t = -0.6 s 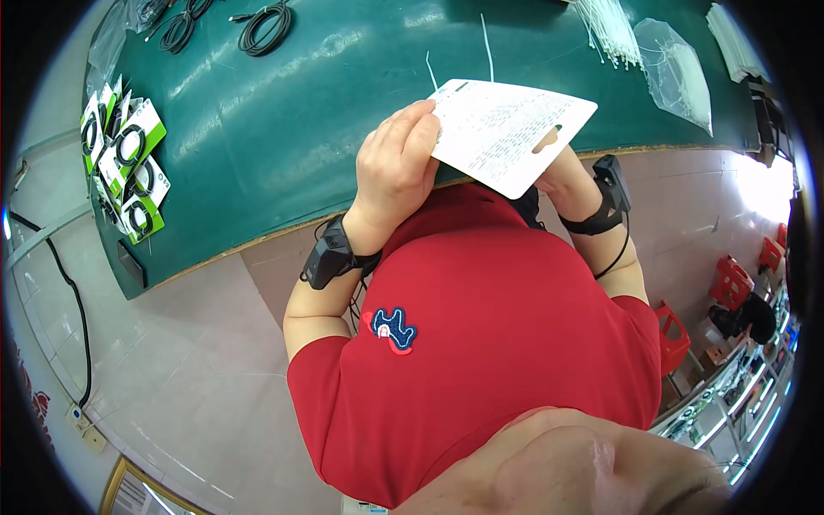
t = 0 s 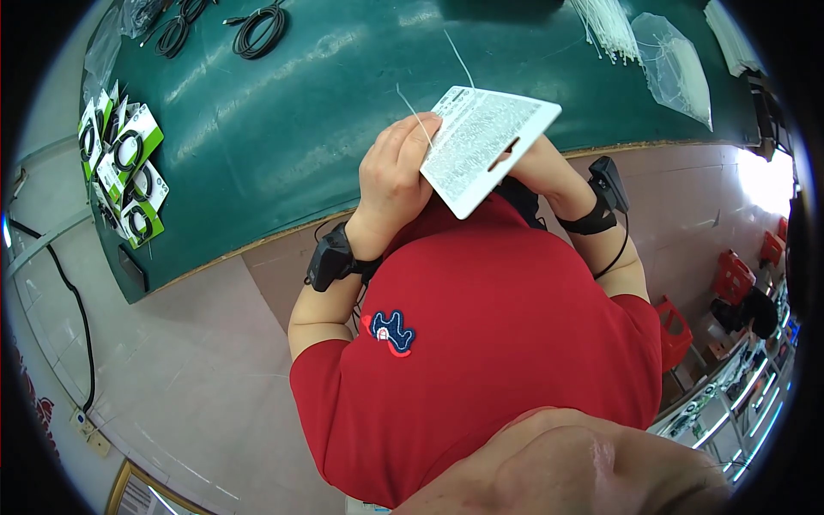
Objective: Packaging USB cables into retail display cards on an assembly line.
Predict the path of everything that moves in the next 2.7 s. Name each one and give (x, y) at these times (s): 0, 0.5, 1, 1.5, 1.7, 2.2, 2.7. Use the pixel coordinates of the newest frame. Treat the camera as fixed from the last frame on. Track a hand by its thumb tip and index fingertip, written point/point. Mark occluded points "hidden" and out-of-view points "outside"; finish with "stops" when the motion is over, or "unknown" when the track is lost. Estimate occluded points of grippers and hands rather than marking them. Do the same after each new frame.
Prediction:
green and white display card with black USB cable: (484, 145) (491, 152) (418, 81) (421, 83) (421, 83) (414, 82) (414, 88)
white zip tie: hidden hidden (475, 136) (480, 136) (477, 128) (472, 122) (463, 114)
left hand: (437, 147)/(436, 122) (456, 164)/(461, 135) (439, 129)/(442, 112) (440, 123)/(447, 110) unknown
right hand: (468, 149)/(458, 130) (494, 189)/(491, 180) (489, 155)/(491, 152) (495, 154)/(498, 149) (492, 147)/(495, 143) (486, 141)/(485, 136) (472, 120)/(471, 112)

